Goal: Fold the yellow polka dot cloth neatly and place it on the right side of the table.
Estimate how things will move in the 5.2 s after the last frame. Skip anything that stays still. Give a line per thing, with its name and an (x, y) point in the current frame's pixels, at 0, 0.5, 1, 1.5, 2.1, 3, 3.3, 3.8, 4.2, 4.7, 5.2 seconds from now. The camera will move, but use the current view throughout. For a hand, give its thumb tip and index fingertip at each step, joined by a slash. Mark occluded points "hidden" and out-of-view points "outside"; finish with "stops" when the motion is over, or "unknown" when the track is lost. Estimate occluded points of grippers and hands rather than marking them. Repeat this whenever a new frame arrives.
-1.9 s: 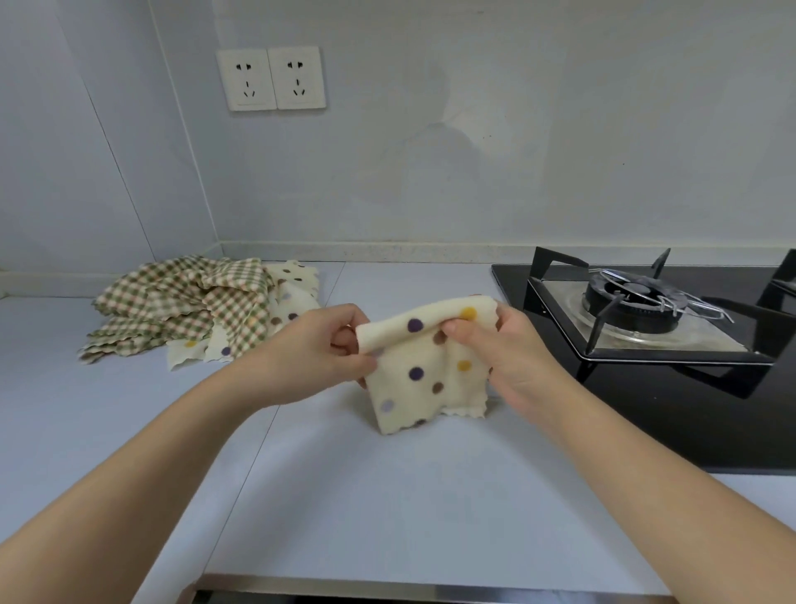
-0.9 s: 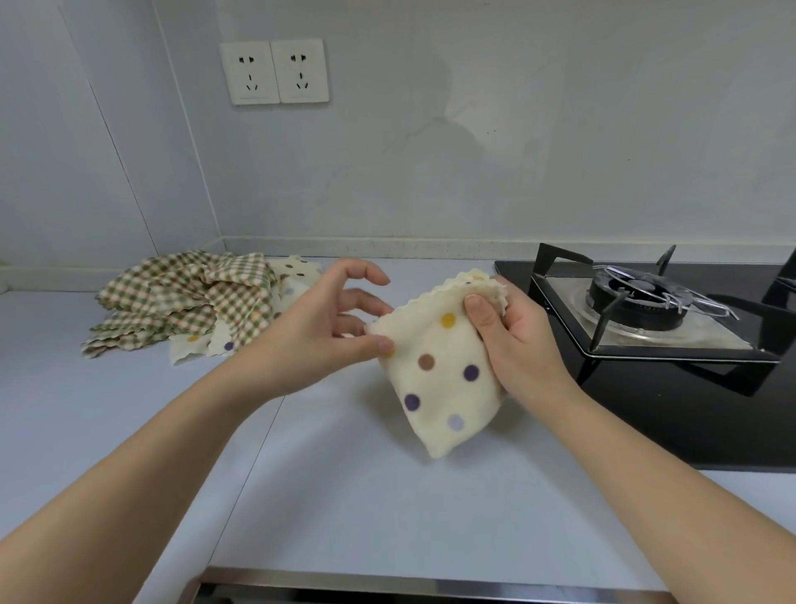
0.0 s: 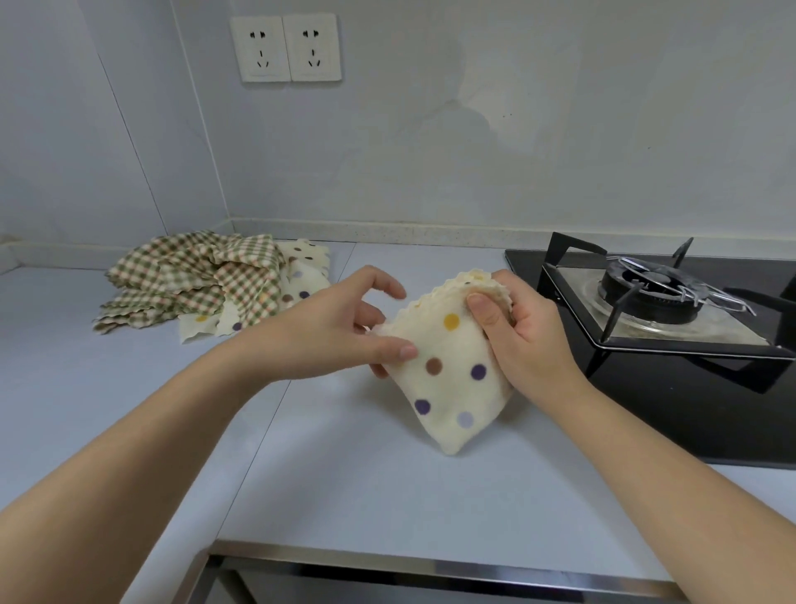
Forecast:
cream polka dot cloth: (449, 361) (448, 341) (410, 359) (447, 344) (441, 351) (423, 382) (421, 398) (428, 361) (438, 333) (408, 376) (401, 329)
left hand: (423, 356)/(409, 306) (408, 325)/(399, 314) (352, 289)/(362, 325) (409, 332)/(395, 307) (403, 354)/(404, 334) (371, 394)/(391, 394) (361, 412)/(376, 420) (384, 326)/(378, 323) (380, 311)/(379, 346) (383, 355)/(385, 345) (382, 318)/(384, 300)
right hand: (468, 292)/(475, 313) (487, 282)/(494, 305) (438, 310)/(445, 328) (486, 285)/(490, 304) (488, 292)/(481, 293) (417, 330)/(407, 339) (420, 327)/(416, 339) (449, 307)/(439, 319) (482, 286)/(467, 298) (426, 367)/(420, 350) (426, 326)/(437, 293)

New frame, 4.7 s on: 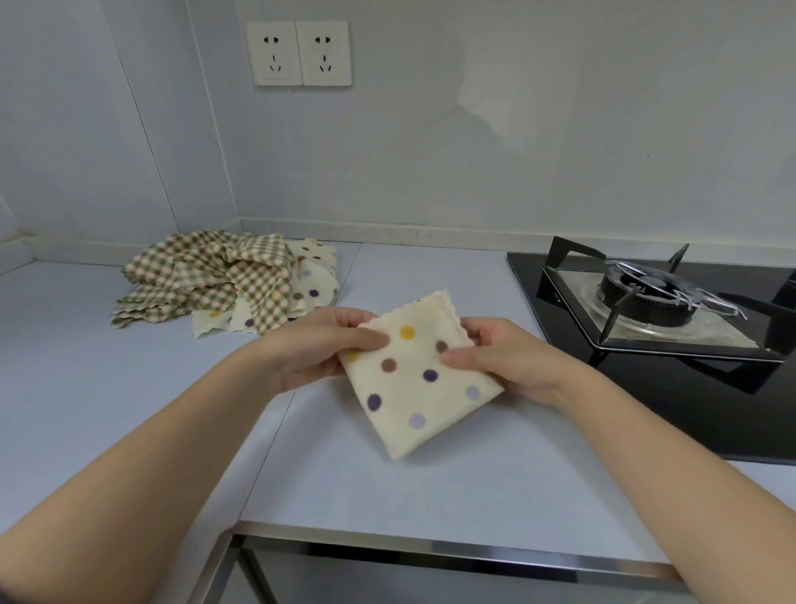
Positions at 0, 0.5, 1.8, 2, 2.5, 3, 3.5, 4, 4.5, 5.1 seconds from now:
cream polka dot cloth: (417, 371) (410, 326) (394, 326) (394, 284) (443, 147) (559, 9) outside outside outside outside
left hand: (394, 351)/(395, 341) (393, 316)/(395, 299) (384, 268)/(392, 273) (373, 231)/(380, 234) (397, 105)/(399, 144) (495, 21)/(480, 29) outside outside outside outside
right hand: (434, 363)/(428, 347) (434, 324)/(445, 293) (428, 333)/(429, 344) (433, 294)/(448, 274) (497, 111)/(488, 123) outside/(609, 4) outside outside outside outside

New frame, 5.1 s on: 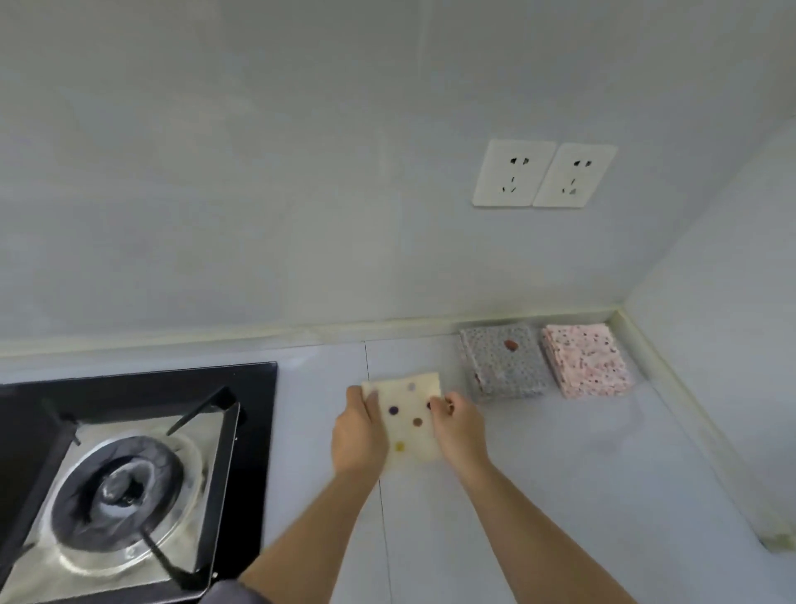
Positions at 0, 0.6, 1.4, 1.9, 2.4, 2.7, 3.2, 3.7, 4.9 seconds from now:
cream polka dot cloth: (407, 417) (417, 377) (423, 382) (423, 382) hidden hidden hidden hidden hidden
left hand: (369, 389)/(367, 400) (402, 387)/(394, 356) outside/(164, 598) unknown
right hand: (436, 399)/(438, 414) (438, 380)/(433, 347) (237, 579)/(231, 533) outside outside outside outside outside outside

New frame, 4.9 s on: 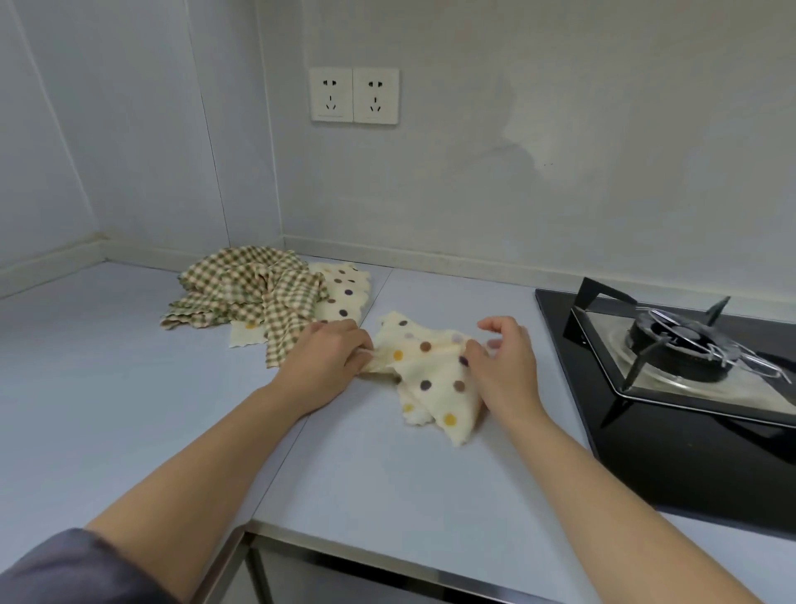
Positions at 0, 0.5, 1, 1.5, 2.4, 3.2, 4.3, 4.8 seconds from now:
cream polka dot cloth: (429, 374) (412, 345) (411, 359) (421, 375) (434, 382) (432, 336) (426, 381) (423, 376)
left hand: (367, 348)/(367, 353) (378, 313)/(379, 317) (376, 305)/(377, 312) (358, 312)/(364, 306) (388, 362)/(385, 344) (359, 360)/(377, 350) (344, 332)/(343, 344) (335, 329)/(327, 332)
right hand: (472, 341)/(475, 329) (472, 348)/(458, 342) (448, 354)/(454, 333) (501, 344)/(481, 338) (468, 363)/(473, 350) (485, 365)/(467, 348) (516, 349)/(526, 361) (518, 348)/(522, 369)

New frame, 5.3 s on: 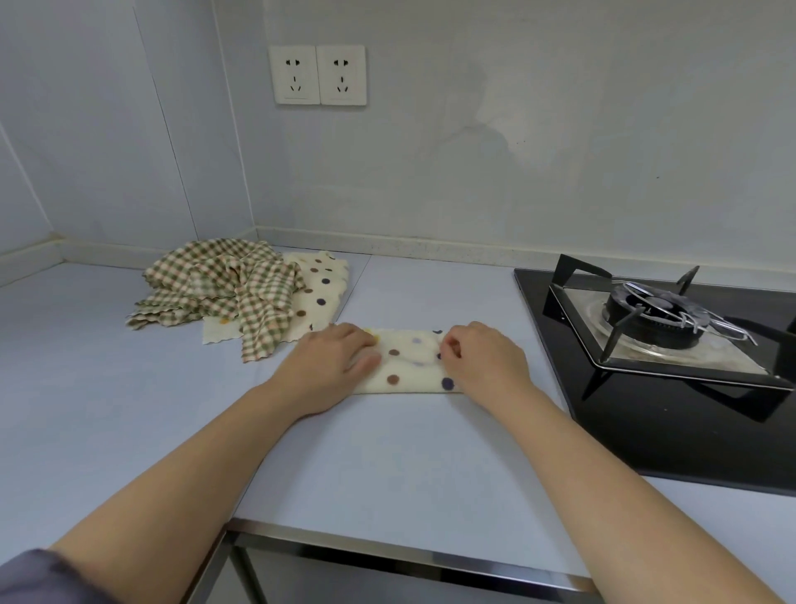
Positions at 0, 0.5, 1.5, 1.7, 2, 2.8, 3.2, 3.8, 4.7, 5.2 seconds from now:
cream polka dot cloth: (405, 361) (419, 368) (402, 378) (402, 378) (399, 377) (393, 381) (388, 365) (394, 331) (408, 366) (394, 390)
left hand: (378, 347)/(373, 349) (382, 358)/(370, 355) (340, 355)/(333, 341) (340, 350)/(327, 338) (331, 346)/(316, 342) (311, 341)/(316, 345) (319, 329)/(314, 325) (319, 293)/(309, 294) (400, 370)/(396, 344) (362, 315)/(351, 319)
right hand: (450, 337)/(447, 343) (455, 336)/(441, 332) (481, 341)/(476, 335) (482, 342)/(482, 341) (468, 342)/(472, 349) (468, 354)/(474, 350) (471, 342)/(478, 337) (491, 296)/(500, 302) (418, 366)/(425, 350) (445, 338)/(432, 333)

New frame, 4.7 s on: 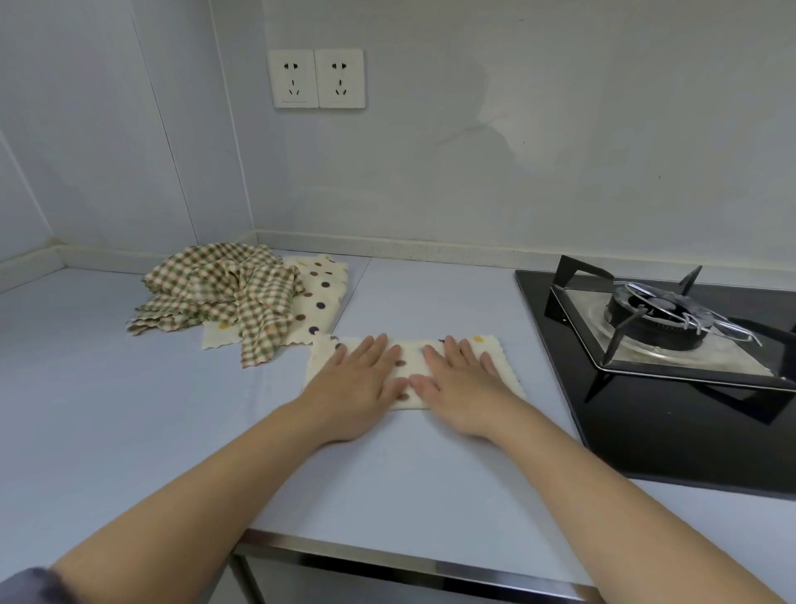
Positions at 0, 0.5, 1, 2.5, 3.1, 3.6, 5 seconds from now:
cream polka dot cloth: (408, 371) (393, 395) (420, 360) (412, 371) (407, 356) (400, 328) (436, 377)
left hand: (400, 375)/(396, 349) (361, 320)/(351, 324) (392, 361)/(385, 370) (380, 347)/(365, 338) (398, 382)/(416, 359) (356, 315)/(375, 307) (398, 376)/(396, 370)
right hand: (418, 371)/(425, 354) (445, 342)/(432, 338) (462, 369)/(435, 329) (447, 340)/(455, 357) (481, 363)/(442, 328) (438, 334)/(437, 329) (439, 305)/(440, 327)

